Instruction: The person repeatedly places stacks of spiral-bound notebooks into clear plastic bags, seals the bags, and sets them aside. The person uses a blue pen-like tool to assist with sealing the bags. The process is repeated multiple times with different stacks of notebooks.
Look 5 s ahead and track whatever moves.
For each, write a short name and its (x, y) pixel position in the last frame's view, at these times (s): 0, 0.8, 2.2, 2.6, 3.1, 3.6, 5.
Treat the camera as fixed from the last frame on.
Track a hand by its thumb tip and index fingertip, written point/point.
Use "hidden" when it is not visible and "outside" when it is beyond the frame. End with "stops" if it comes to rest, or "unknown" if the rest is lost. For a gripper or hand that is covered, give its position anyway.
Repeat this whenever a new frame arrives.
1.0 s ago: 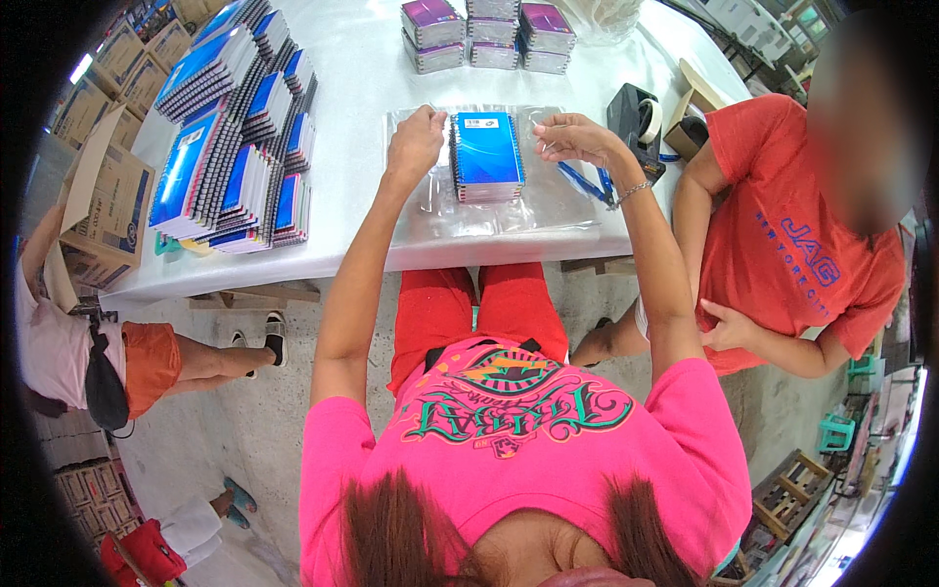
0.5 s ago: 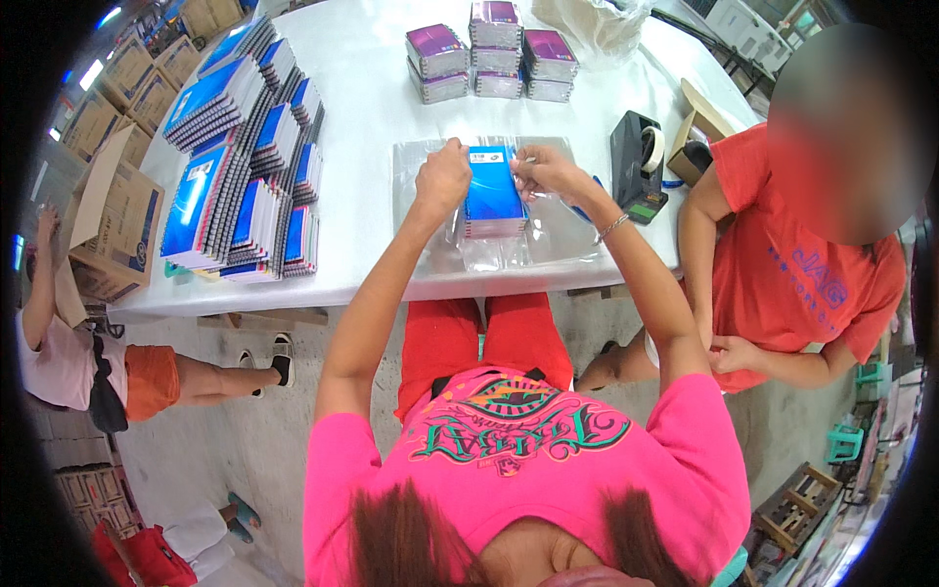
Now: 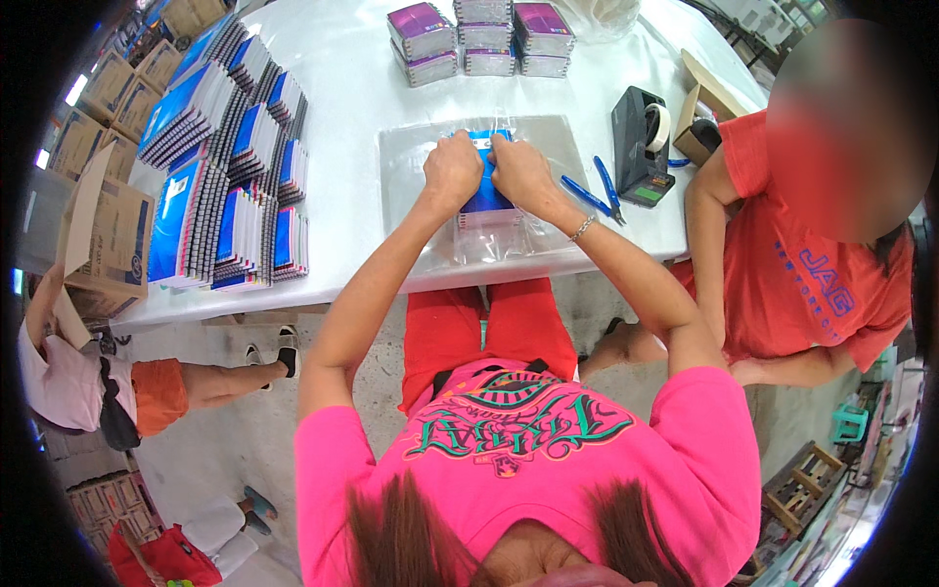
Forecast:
left hand: (470, 144)/(461, 148) (483, 194)/(480, 144) unknown
right hand: (493, 168)/(498, 157) (496, 150)/(499, 145) (498, 180)/(488, 159) (483, 191)/(475, 143) (507, 167)/(510, 128) (660, 162)/(657, 175) (482, 167)/(494, 163)

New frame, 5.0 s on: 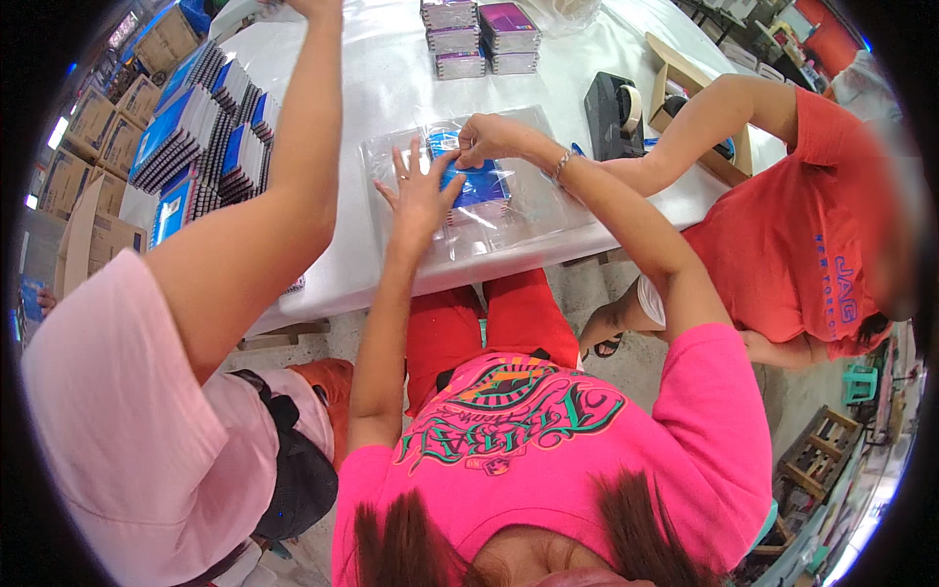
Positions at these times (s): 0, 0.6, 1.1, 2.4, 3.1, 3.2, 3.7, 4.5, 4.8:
left hand: (461, 181)/(452, 153) (447, 158)/(418, 157) (465, 164)/(407, 124) (456, 172)/(421, 143) (469, 181)/(454, 150) (469, 181)/(462, 153) (451, 164)/(449, 156) (461, 175)/(430, 137) (457, 183)/(446, 159)
right hand: (461, 167)/(472, 163) (481, 145)/(497, 139) (507, 157)/(515, 104) (470, 194)/(479, 138) (471, 191)/(482, 145) (472, 187)/(482, 145) (481, 162)/(481, 152) (487, 174)/(509, 120) (480, 179)/(483, 149)

